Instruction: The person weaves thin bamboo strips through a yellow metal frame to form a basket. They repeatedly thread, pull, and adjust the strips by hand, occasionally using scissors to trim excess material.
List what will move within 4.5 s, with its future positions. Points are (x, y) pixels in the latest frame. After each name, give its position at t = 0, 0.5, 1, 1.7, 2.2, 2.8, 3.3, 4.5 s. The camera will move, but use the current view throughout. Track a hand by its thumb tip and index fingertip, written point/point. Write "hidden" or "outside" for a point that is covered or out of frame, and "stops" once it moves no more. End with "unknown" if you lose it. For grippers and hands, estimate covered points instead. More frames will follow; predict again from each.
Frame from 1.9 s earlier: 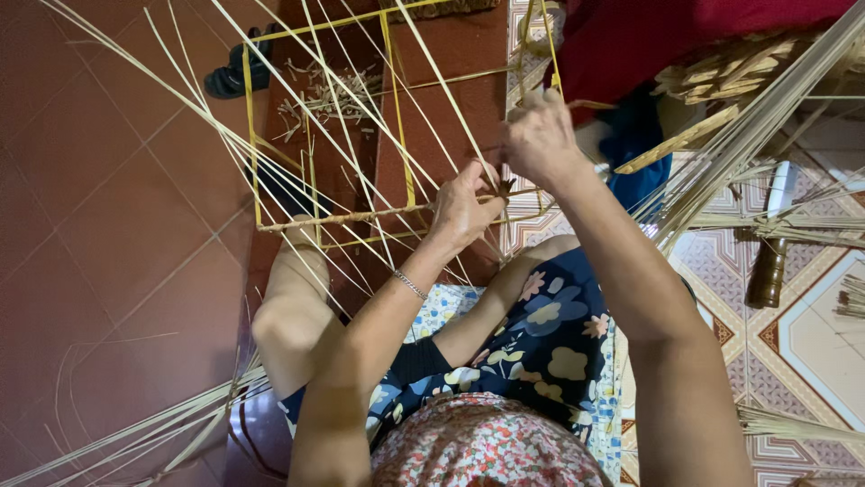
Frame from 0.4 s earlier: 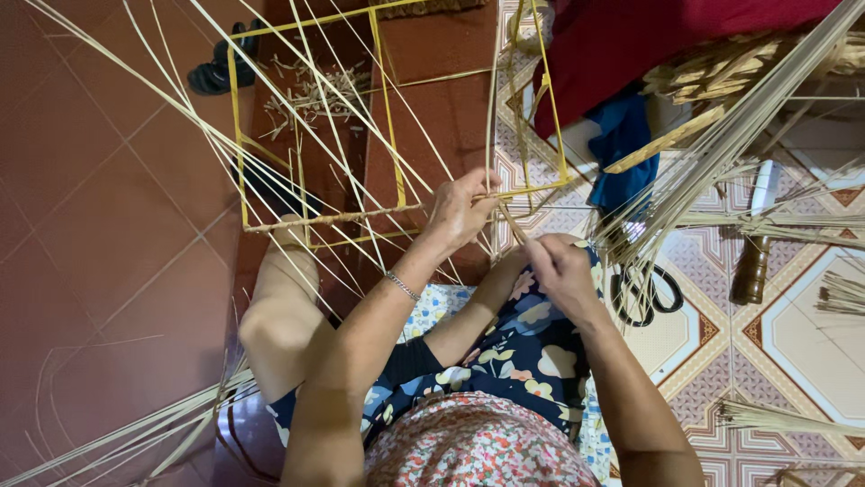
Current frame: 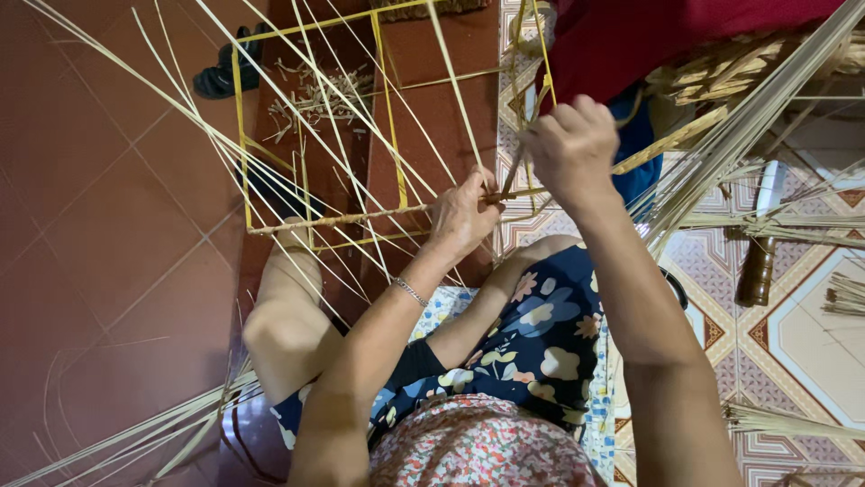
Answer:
brown fibre binding strip: (514, 168) (517, 140) (511, 221) (522, 162) (517, 161) (505, 213) (506, 212) (514, 226)
thin pale bamboo strip: (454, 84) (455, 88) (456, 92) (465, 84) (581, 59) (440, 100) stops
left hand: (496, 204)/(492, 185) (489, 207)/(495, 211) (495, 208)/(496, 190) (504, 207)/(503, 182) (492, 202)/(508, 194) (465, 221)/(457, 177) (411, 289)/(417, 281) (507, 204)/(500, 203)
right hand: (526, 136)/(541, 139) (527, 158)/(538, 156) (503, 225)/(514, 220) (534, 126)/(536, 122) (536, 141)/(544, 139) (503, 215)/(506, 210) (503, 217)/(504, 227) (519, 242)/(514, 220)

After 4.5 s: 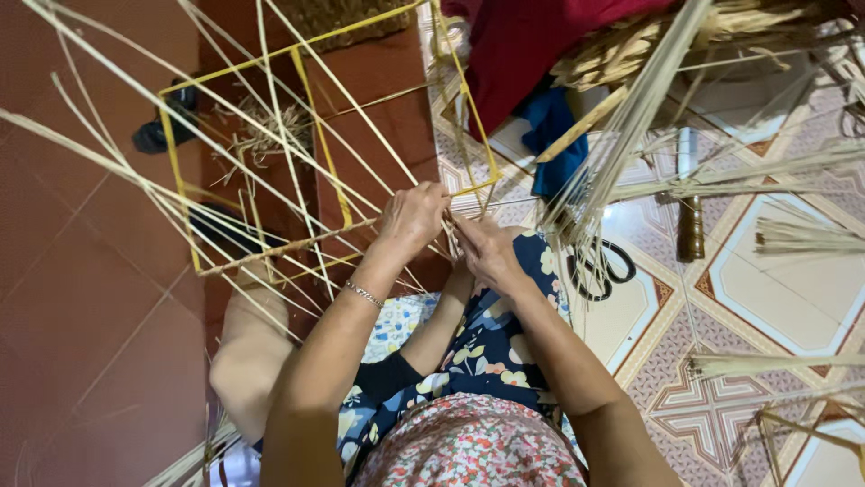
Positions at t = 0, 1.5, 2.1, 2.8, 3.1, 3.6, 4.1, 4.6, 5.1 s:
brown fibre binding strip: (451, 219) (460, 227) (460, 227) (460, 227) (460, 227) (457, 220) (458, 187) (450, 93) (449, 218)
thin pale bamboo strip: hidden (649, 137) (536, 226) (381, 241) (51, 276) (404, 97) (405, 99) (399, 101) (423, 112)
left hand: (446, 199)/(440, 199) (446, 199)/(440, 196) (445, 198)/(442, 190) (381, 277)/(392, 273) (193, 247)/(205, 227) (423, 158)/(432, 149) (436, 180)/(441, 174) (439, 198)/(443, 191) (449, 198)/(446, 196)
right hand: (466, 233)/(456, 213) (624, 198)/(628, 202) (486, 289)/(490, 288) (417, 299)/(414, 294) (459, 229)/(464, 208) (475, 236)/(473, 230) (469, 181)/(474, 176) (444, 132)/(453, 113) (447, 224)/(451, 214)

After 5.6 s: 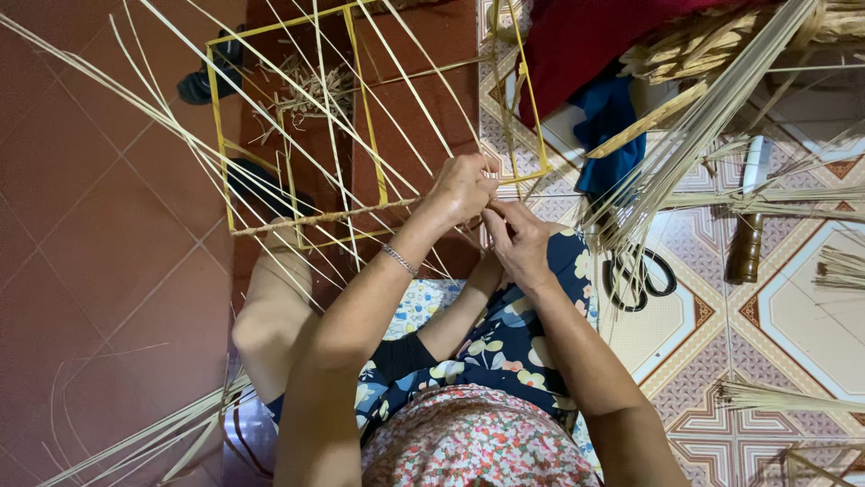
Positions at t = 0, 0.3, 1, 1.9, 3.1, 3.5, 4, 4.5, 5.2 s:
brown fibre binding strip: (492, 206) (495, 205) (509, 144) (512, 171) (512, 204) (522, 206) (496, 222) (489, 211) (500, 195)
thin pale bamboo strip: (439, 78) (467, 79) (621, 110) (445, 70) (460, 72) (447, 105) stops
left hand: (492, 182)/(495, 171) (493, 178)/(498, 162) (488, 188)/(491, 165) (489, 188)/(497, 148) (491, 185)/(497, 152) (434, 242)/(441, 230) (431, 305)/(436, 297) (431, 326)/(438, 319) (436, 325)/(444, 319)
right hand: (487, 214)/(491, 205) (499, 214)/(499, 211) (497, 141)/(508, 126) (523, 167)/(532, 165) (514, 225)/(518, 218) (525, 223)/(529, 213) (500, 233)/(502, 229) (492, 225)/(500, 226) (507, 206)/(506, 205)

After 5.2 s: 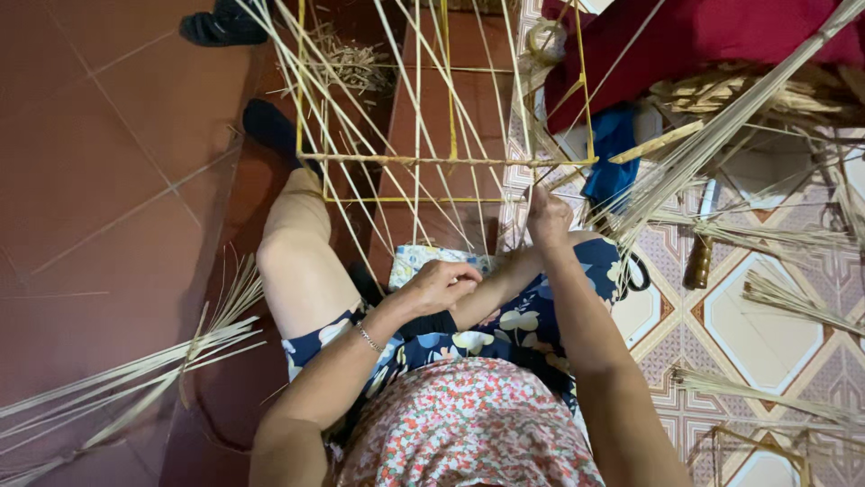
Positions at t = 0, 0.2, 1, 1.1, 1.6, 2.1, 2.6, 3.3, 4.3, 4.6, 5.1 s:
thin pale bamboo strip: hidden hidden hidden hidden hidden (666, 152) (693, 167) (642, 219) (457, 233) (470, 183) (565, 76)
left hand: (472, 285)/(478, 283) (477, 281)/(483, 277) (487, 193)/(490, 174) (501, 173)/(504, 145) (525, 157)/(534, 136) (528, 160)/(530, 146) (526, 162)/(530, 147) (528, 161)/(529, 141) (482, 237)/(492, 228) (529, 130)/(530, 117) (542, 133)/(541, 126)
right hand: (535, 198)/(535, 197) (530, 203)/(528, 208) (529, 207)/(532, 206) (528, 207)/(533, 209) (587, 203)/(589, 200) (611, 189)/(623, 199) (659, 206)/(658, 209) (631, 246)/(628, 241) (528, 228)/(532, 223) (519, 209)/(521, 203) (553, 206)/(544, 211)

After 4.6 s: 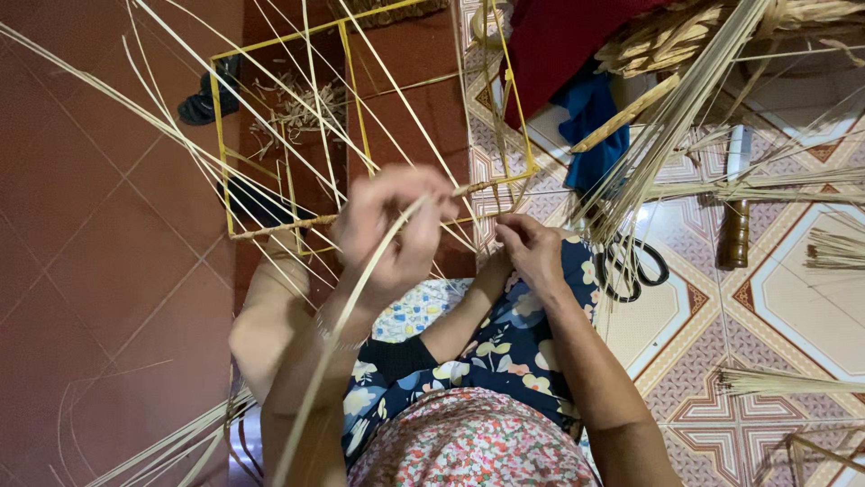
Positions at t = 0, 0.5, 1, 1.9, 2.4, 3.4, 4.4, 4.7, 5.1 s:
brown fibre binding strip: (497, 208) (510, 207) (538, 174) (506, 196) (503, 200) (511, 159) (514, 168) (519, 156) (522, 189)
thin pale bamboo strip: (365, 277) (506, 87) (460, 76) (473, 77) (478, 82) (530, 41) (454, 59) (674, 73) (462, 61)
left hand: (423, 200)/(417, 190) (493, 154)/(489, 148) (489, 164)/(484, 152) (491, 181)/(497, 175) (497, 179)/(497, 177) (488, 187)/(503, 179) (493, 192)/(505, 166) (488, 192)/(506, 176) (502, 187)/(511, 186)
right hand: (499, 229)/(502, 221) (528, 225)/(521, 231) (561, 160)/(545, 167) (498, 209)/(501, 193) (495, 206)/(502, 200) (517, 137)/(524, 129) (515, 149)/(524, 143) (542, 138)/(550, 134) (517, 202)/(526, 192)

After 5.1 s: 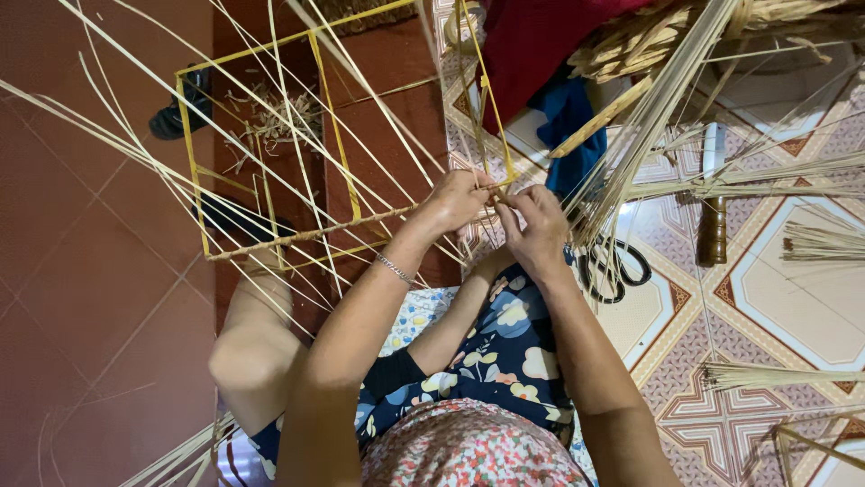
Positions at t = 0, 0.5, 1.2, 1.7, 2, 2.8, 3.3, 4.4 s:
brown fibre binding strip: (503, 199) (521, 211) (521, 211) (521, 211) (521, 211) (497, 187) (504, 206) (510, 155)
thin pale bamboo strip: (435, 74) (422, 83) (414, 110) (414, 110) (414, 110) hidden hidden hidden
thin pale bamboo strip: hidden (636, 147) (601, 222) (509, 253) (331, 329) (214, 143) (474, 83) (477, 100)
left hand: (484, 194)/(493, 192) (483, 183)/(484, 166) (462, 204)/(433, 152) (475, 289)/(478, 277) (364, 298)/(369, 290) (409, 105)/(404, 98) (492, 159)/(492, 160) (489, 187)/(501, 162)
right hand: (499, 208)/(507, 199) (589, 200)/(596, 201) (573, 272)/(576, 266) (444, 344)/(444, 328) (527, 218)/(542, 198) (494, 208)/(496, 200) (507, 220)/(505, 215) (502, 138)/(513, 128)

